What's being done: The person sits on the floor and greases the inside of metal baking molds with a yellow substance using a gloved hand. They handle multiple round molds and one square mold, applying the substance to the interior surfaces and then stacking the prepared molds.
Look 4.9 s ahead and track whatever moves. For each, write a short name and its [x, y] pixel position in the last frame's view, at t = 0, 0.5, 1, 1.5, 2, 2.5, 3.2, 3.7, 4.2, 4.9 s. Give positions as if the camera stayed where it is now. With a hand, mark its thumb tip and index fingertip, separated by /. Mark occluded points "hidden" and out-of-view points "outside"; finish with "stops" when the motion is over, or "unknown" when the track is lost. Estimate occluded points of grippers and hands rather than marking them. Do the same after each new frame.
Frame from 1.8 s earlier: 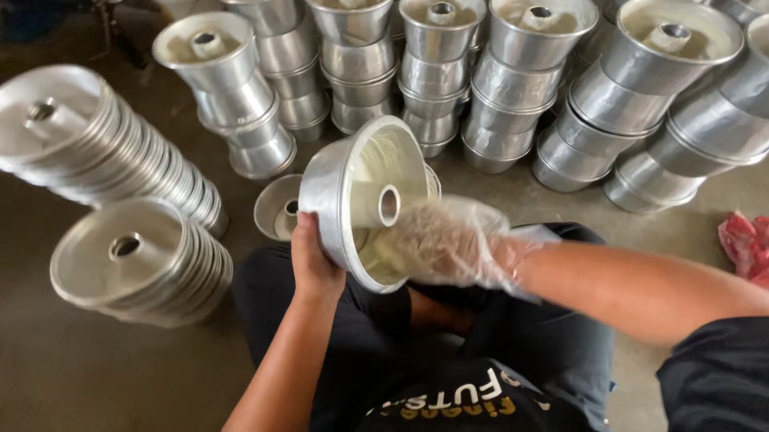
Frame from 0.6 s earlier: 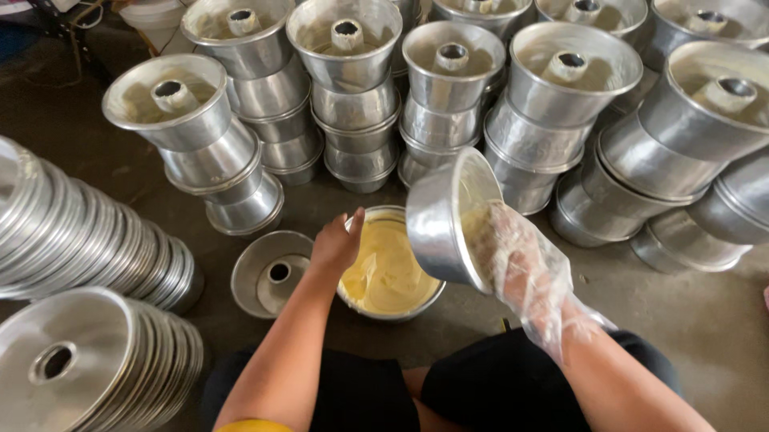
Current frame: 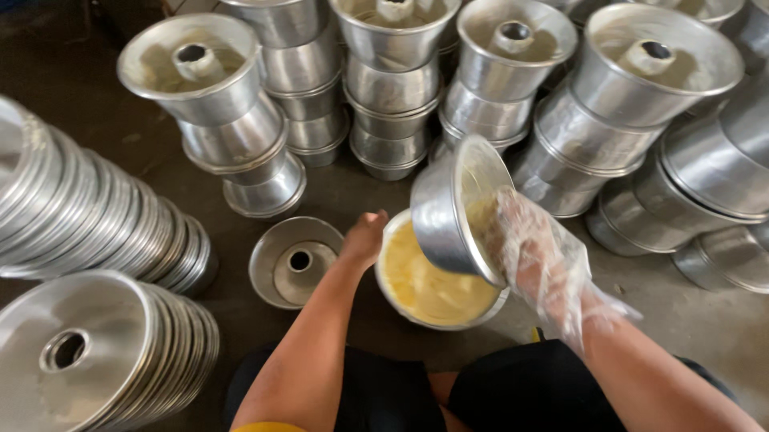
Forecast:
round aluminum tube mold: [464, 211] [361, 190] [348, 202] [339, 202] [337, 199] hidden hidden [346, 207] stops
round aluminum tube mold: [296, 262] [298, 261] [284, 265] [260, 241] [266, 218] [308, 164] [380, 185] [469, 222] [439, 251] [420, 246]
tub of yellow margarine: [440, 271] [464, 280] stops
left hand: [385, 214]/[385, 225] [262, 246]/[249, 244] [237, 257]/[234, 258] [235, 233]/[227, 234] [227, 215]/[220, 223] [256, 182]/[262, 172] [333, 207]/[321, 196] [456, 277]/[395, 202] [385, 242]/[406, 231] [380, 232]/[393, 233]
right hand: [500, 212]/[489, 204] [345, 196]/[345, 185] [329, 205]/[332, 195] [320, 210]/[325, 200] [321, 196]/[327, 185] [421, 204]/[412, 191] [485, 253]/[457, 244] [488, 236]/[478, 217] [457, 253]/[442, 251] [458, 252]/[440, 248]

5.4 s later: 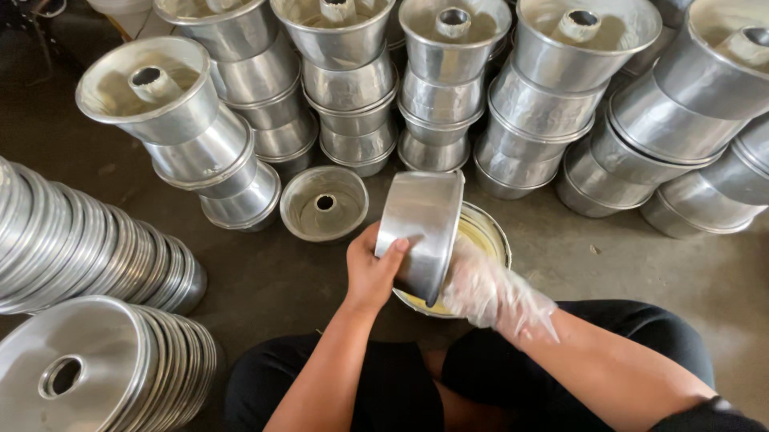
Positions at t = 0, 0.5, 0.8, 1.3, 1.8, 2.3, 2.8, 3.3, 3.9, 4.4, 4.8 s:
round aluminum tube mold: [421, 235] [431, 219] [411, 227] [410, 221] [390, 233] [399, 242] [409, 275] [415, 245] [493, 256] [494, 267] [450, 259]
left hand: [394, 237]/[397, 228] [423, 256]/[412, 228] [388, 250]/[384, 219] [390, 261]/[390, 223] [330, 235]/[362, 222] [345, 226]/[371, 220] [362, 219]/[391, 230] [361, 221]/[388, 220] [461, 286]/[457, 257] [471, 310]/[461, 263] [441, 270]/[441, 245]
right hand: [424, 245]/[408, 245] [437, 250]/[418, 238] [434, 251]/[413, 238] [441, 245]/[421, 230] [435, 262]/[415, 241] [440, 260]/[421, 238] [455, 230]/[427, 222] [443, 272]/[419, 267] [496, 217]/[471, 220] [477, 215]/[460, 210] [441, 234]/[427, 225]

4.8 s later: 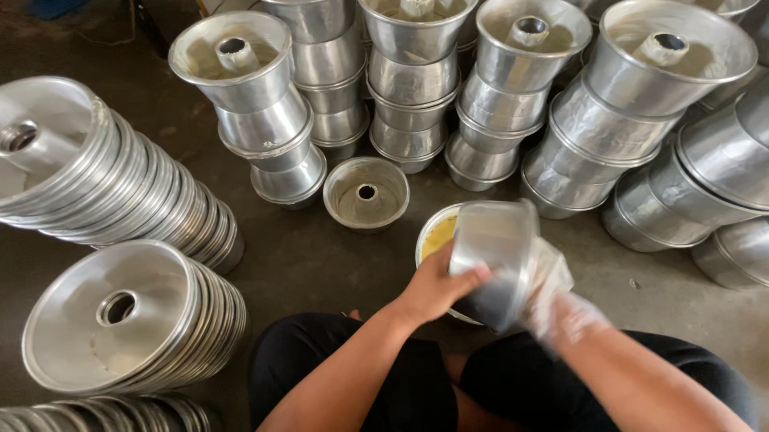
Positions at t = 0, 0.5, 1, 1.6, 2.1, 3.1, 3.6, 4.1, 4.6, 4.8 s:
round aluminum tube mold: [494, 264] [495, 264] [484, 261] [460, 240] [372, 170] [362, 179] stops
left hand: [484, 272]/[484, 249] [493, 282]/[493, 251] [453, 244]/[463, 237] [410, 217]/[436, 216] [401, 195]/[370, 170] [404, 199]/[383, 159] [243, 341]/[223, 329] outside outside outside
right hand: [488, 237]/[474, 227] [490, 240]/[475, 227] [501, 249]/[486, 231] [489, 230]/[466, 212] [476, 199]/[464, 180] [481, 190]/[461, 192] [382, 209]/[363, 209] [170, 363]/[149, 340] [270, 311]/[240, 284] [293, 309]/[274, 283]

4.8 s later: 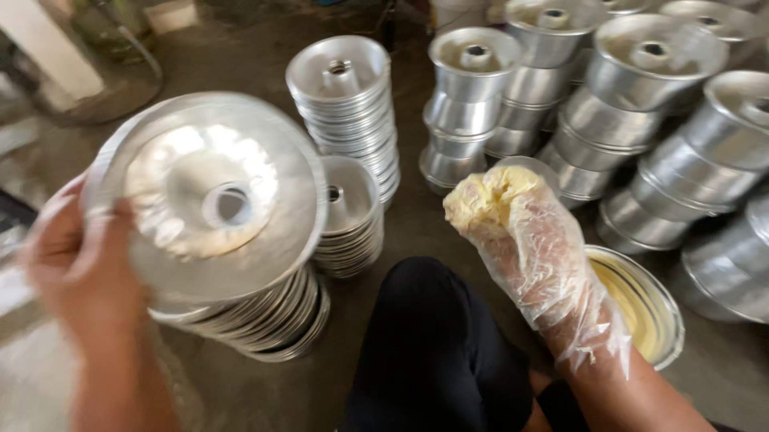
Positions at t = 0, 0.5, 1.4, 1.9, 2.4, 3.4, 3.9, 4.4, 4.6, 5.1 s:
round aluminum tube mold: [204, 199] [662, 277] [562, 202] [558, 206] [591, 248] [599, 263] [605, 264] [590, 265] [605, 285] [620, 288]
left hand: [135, 201]/[124, 185] [610, 277]/[593, 262] [509, 198]/[526, 195] [500, 196]/[520, 192] [535, 225]/[562, 227] [564, 237]/[575, 244] [572, 255]/[577, 252] [549, 238]/[565, 249] [580, 256]/[586, 273] [603, 264]/[608, 269]
right hand: [507, 207]/[493, 191] [608, 280]/[622, 252] [582, 313]/[574, 301] [667, 284]/[663, 275] [575, 303]/[576, 291] [563, 306]/[564, 292] [573, 315]/[574, 299] [566, 317]/[565, 299] [587, 296]/[582, 284] [619, 298]/[604, 287]

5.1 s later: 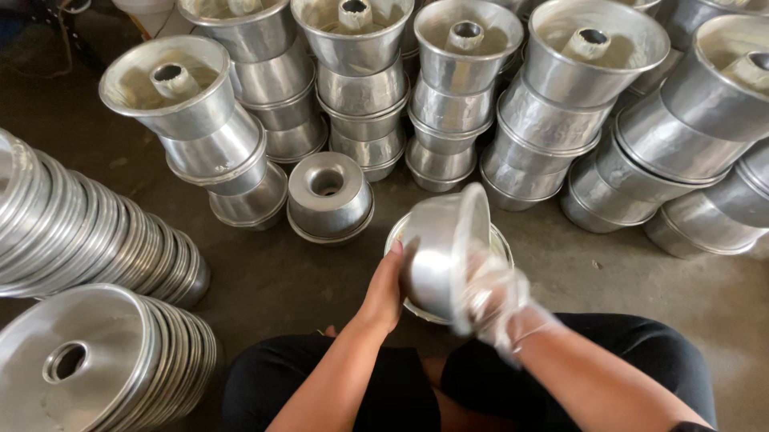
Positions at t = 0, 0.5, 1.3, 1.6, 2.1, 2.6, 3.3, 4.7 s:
round aluminum tube mold: [441, 257] [441, 258] [418, 254] [413, 247] [413, 242] [364, 199] [354, 216] [318, 165]
left hand: [415, 249]/[427, 238] [414, 246]/[427, 245] [360, 232]/[393, 223] [351, 227]/[386, 217] [377, 235]/[401, 234] [336, 226]/[355, 216] [283, 217]/[321, 193] [283, 211]/[298, 200]
right hand: [446, 263]/[433, 256] [449, 248]/[433, 243] [464, 257]/[439, 252] [444, 241]/[428, 227] [412, 251]/[401, 245] [437, 184]/[433, 190] [392, 275]/[375, 269] [334, 170]/[337, 171]

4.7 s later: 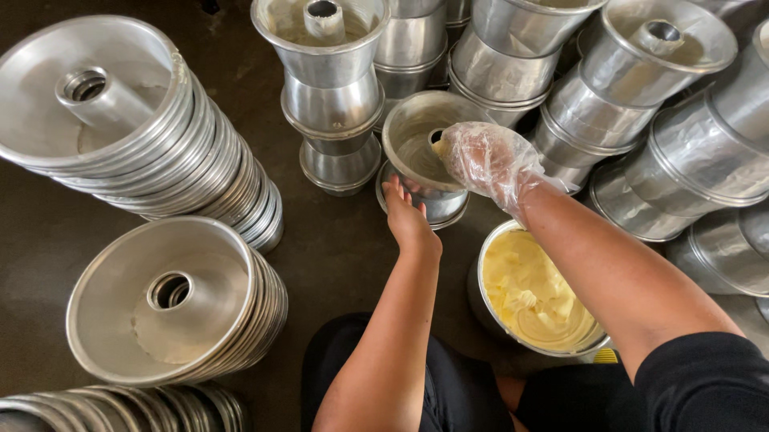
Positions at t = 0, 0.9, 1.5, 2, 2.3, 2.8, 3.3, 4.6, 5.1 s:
round aluminum tube mold: [165, 296] [165, 296] [159, 294] [168, 261] [389, 246] [615, 268] [461, 204] [505, 258] [514, 256]
left hand: [384, 185]/[395, 175] [365, 296]/[352, 264] [232, 360]/[226, 335] [213, 388]/[200, 343] [326, 279]/[346, 255] [606, 325]/[569, 257] [382, 212]/[416, 189] [455, 243]/[476, 237] [466, 254]/[478, 242]
right hand: [452, 154]/[454, 155] [380, 185]/[374, 176] [158, 317]/[159, 306] [217, 293]/[198, 282] [446, 300]/[417, 289] [581, 242]/[558, 229] [541, 298]/[521, 292] [524, 315]/[503, 299] [499, 327]/[487, 309]

